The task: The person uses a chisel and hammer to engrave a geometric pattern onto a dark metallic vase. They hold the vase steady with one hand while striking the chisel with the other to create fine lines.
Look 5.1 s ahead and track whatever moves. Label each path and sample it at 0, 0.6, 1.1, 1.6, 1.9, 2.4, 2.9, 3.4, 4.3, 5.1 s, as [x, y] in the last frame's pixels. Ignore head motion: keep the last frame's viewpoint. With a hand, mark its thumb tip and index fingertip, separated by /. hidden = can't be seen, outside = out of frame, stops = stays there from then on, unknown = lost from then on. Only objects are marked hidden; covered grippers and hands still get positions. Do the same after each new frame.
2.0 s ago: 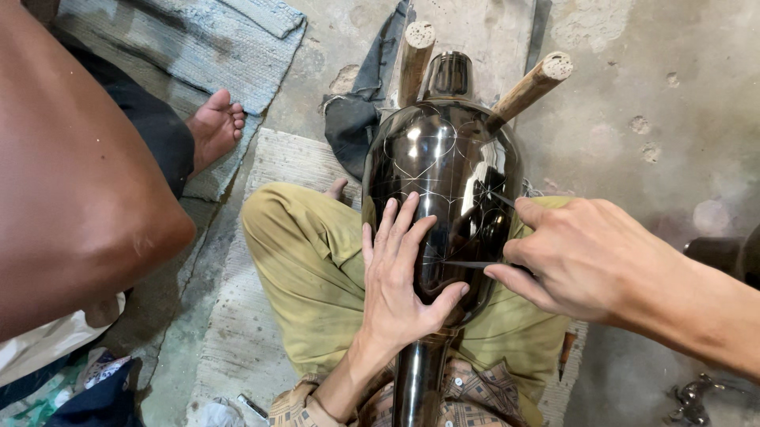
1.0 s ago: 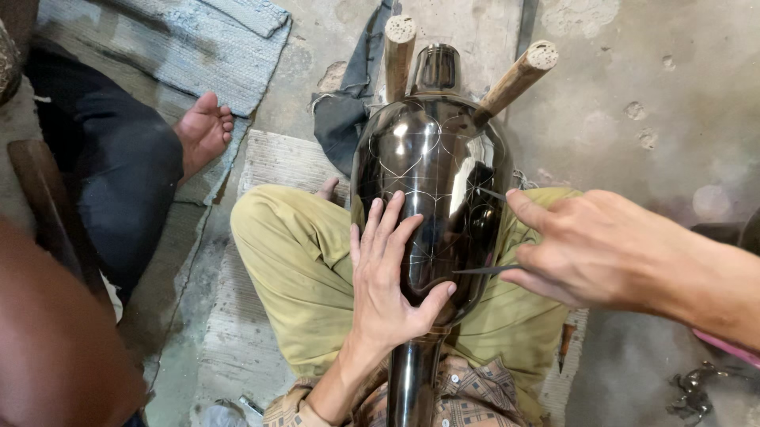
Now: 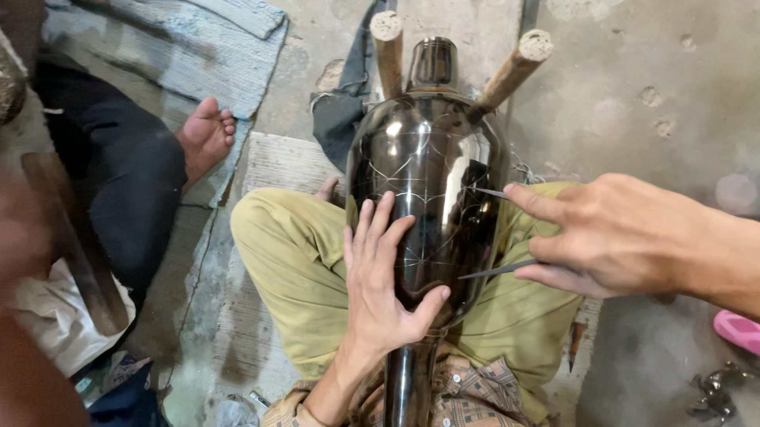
black metal divider compass: [522, 234] [481, 233] [487, 234] [493, 232] [484, 236] [518, 238] [520, 238] [519, 236] [574, 210] [486, 188]
right hand: [524, 277]/[557, 248] [469, 277]/[498, 260] [476, 283]/[531, 275] [492, 282]/[544, 271] [470, 285]/[527, 277] [527, 272]/[564, 245] [539, 249]/[564, 225] [523, 276]/[565, 232] [554, 241]/[553, 242] [523, 162]/[479, 183]

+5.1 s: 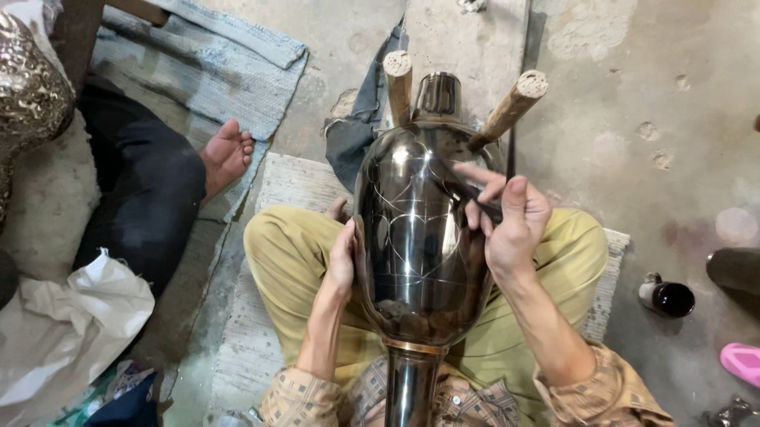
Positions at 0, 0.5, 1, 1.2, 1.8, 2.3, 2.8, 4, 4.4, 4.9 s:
black metal divider compass: [489, 204] [568, 206] [558, 201] [558, 199] [554, 199] [551, 198] [533, 194] [479, 239] [495, 239] [489, 240]
left hand: [349, 222]/[344, 199] [463, 264]/[461, 228] [480, 267]/[479, 205] [480, 266]/[479, 204] [478, 267]/[479, 205] [477, 266]/[479, 204] [474, 266]/[472, 211] [402, 254]/[404, 210] stops
right hand: [523, 181]/[483, 200] [542, 231]/[576, 165] [539, 223]/[546, 156] [539, 220]/[542, 152] [537, 221]/[538, 154] [537, 221]/[536, 154] [531, 221]/[509, 153] [463, 276]/[525, 256] [487, 284]/[554, 255] [473, 280]/[532, 266]

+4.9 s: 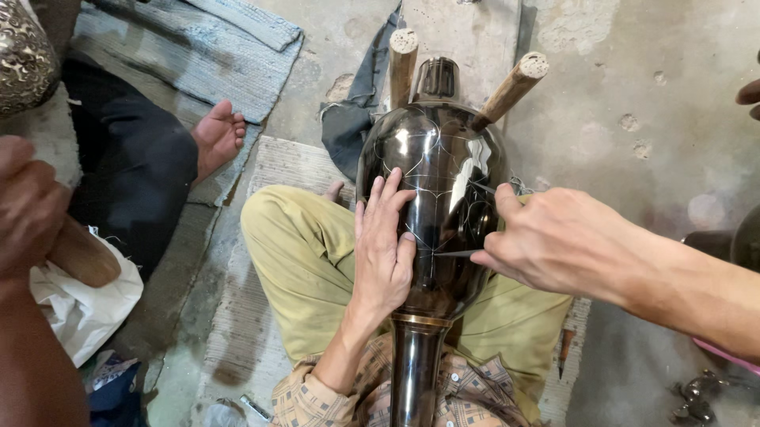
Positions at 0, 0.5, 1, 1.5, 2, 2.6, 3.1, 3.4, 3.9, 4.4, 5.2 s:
black metal divider compass: [494, 222] [519, 224] [534, 222] [533, 225] [555, 218] [547, 185] [563, 189] [559, 182] [555, 179] [550, 175] [500, 219]
left hand: [406, 238]/[413, 193] [406, 237]/[412, 195] [404, 238]/[411, 195] [405, 240]/[409, 197] [398, 178]/[381, 144] [364, 205]/[361, 172] [466, 236]/[468, 199] [486, 245]/[487, 189] [483, 247]/[486, 187] [483, 247]/[484, 187] [406, 221]/[425, 192]
right hand: [479, 261]/[536, 247] [522, 263]/[557, 227] [536, 257]/[572, 212] [536, 262]/[567, 217] [564, 215]/[535, 221] [543, 174]/[517, 167] [545, 216]/[579, 153] [537, 205]/[549, 131] [535, 203]/[540, 131] [530, 202]/[533, 130] [495, 270]/[526, 234]

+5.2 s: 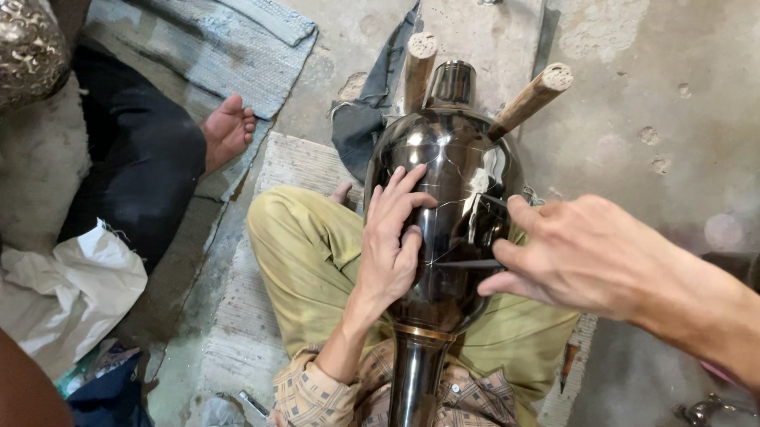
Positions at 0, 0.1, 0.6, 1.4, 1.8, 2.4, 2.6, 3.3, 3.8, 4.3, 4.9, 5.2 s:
black metal divider compass: [505, 236] [503, 238] [494, 237] [499, 243] [512, 244] [532, 241] [532, 241] [609, 231] [552, 217] [551, 215] [571, 190] [566, 189]
left hand: [409, 232]/[429, 204] [410, 232]/[430, 205] [409, 233]/[429, 206] [451, 209]/[483, 188] [456, 214]/[485, 194] [455, 212]/[487, 192] [454, 212]/[486, 192] [389, 196]/[385, 151] [347, 187]/[362, 164] [365, 198]/[356, 169] [485, 256]/[493, 201] [484, 254]/[492, 200]
right hand: [496, 288]/[530, 253] [491, 283]/[550, 265] [470, 279]/[520, 264] [482, 286]/[532, 263] [510, 290]/[555, 255] [541, 276]/[576, 229] [544, 276]/[581, 226] [639, 257]/[597, 263] [550, 220]/[522, 207] [531, 226]/[534, 199] [548, 219]/[559, 143] [544, 214]/[553, 137]

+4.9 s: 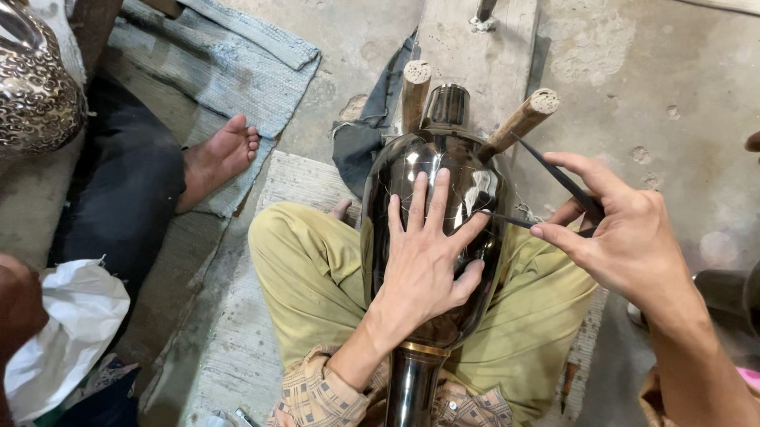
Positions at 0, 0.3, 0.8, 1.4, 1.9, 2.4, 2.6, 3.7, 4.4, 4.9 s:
black metal divider compass: [558, 203] [554, 201] [550, 199] [541, 196] [508, 208] [487, 245] [484, 246] [492, 249] [523, 246] [527, 244]
left hand: [478, 267]/[485, 214] [477, 265]/[484, 213] [476, 265]/[483, 213] [475, 266]/[482, 212] [443, 252]/[450, 218] [400, 245]/[411, 208] stops
right hand: [537, 230]/[545, 158] [534, 226]/[539, 153] [534, 226]/[535, 152] [531, 224]/[525, 148] [504, 222]/[479, 186] [461, 281]/[510, 272] [457, 281]/[509, 274] [475, 292]/[528, 270] [529, 287]/[568, 243] [537, 281]/[570, 240]

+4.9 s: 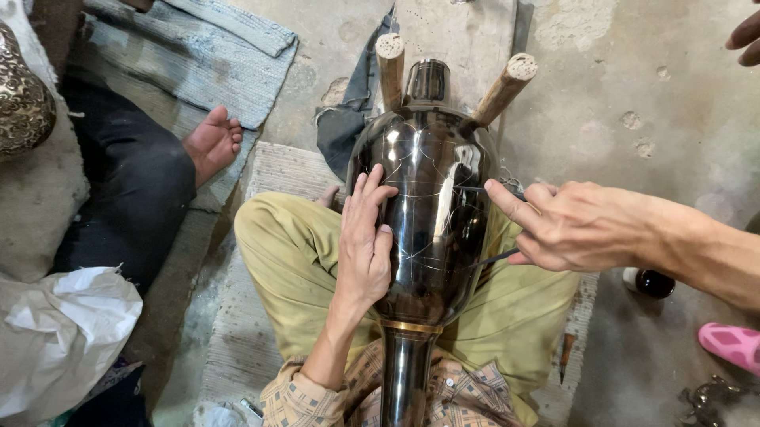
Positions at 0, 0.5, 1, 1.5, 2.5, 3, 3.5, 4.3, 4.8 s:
black metal divider compass: [514, 222] [551, 209] [530, 203] [529, 197] [544, 184] [541, 183] [536, 181] [478, 226] [473, 227]
left hand: [382, 231]/[393, 193] [377, 215]/[370, 173] [363, 205]/[345, 164] [357, 206]/[345, 172] [471, 263]/[469, 193] [470, 264]/[468, 194] [470, 264]/[468, 194] [385, 250]/[398, 208] [385, 250]/[401, 207]
right hand: [526, 259]/[558, 214] [587, 224]/[540, 226] [537, 205]/[508, 185] [509, 198]/[506, 174] [521, 205]/[530, 135] [520, 205]/[523, 138] [517, 205]/[520, 133] [459, 268]/[494, 241] [455, 267]/[496, 246]

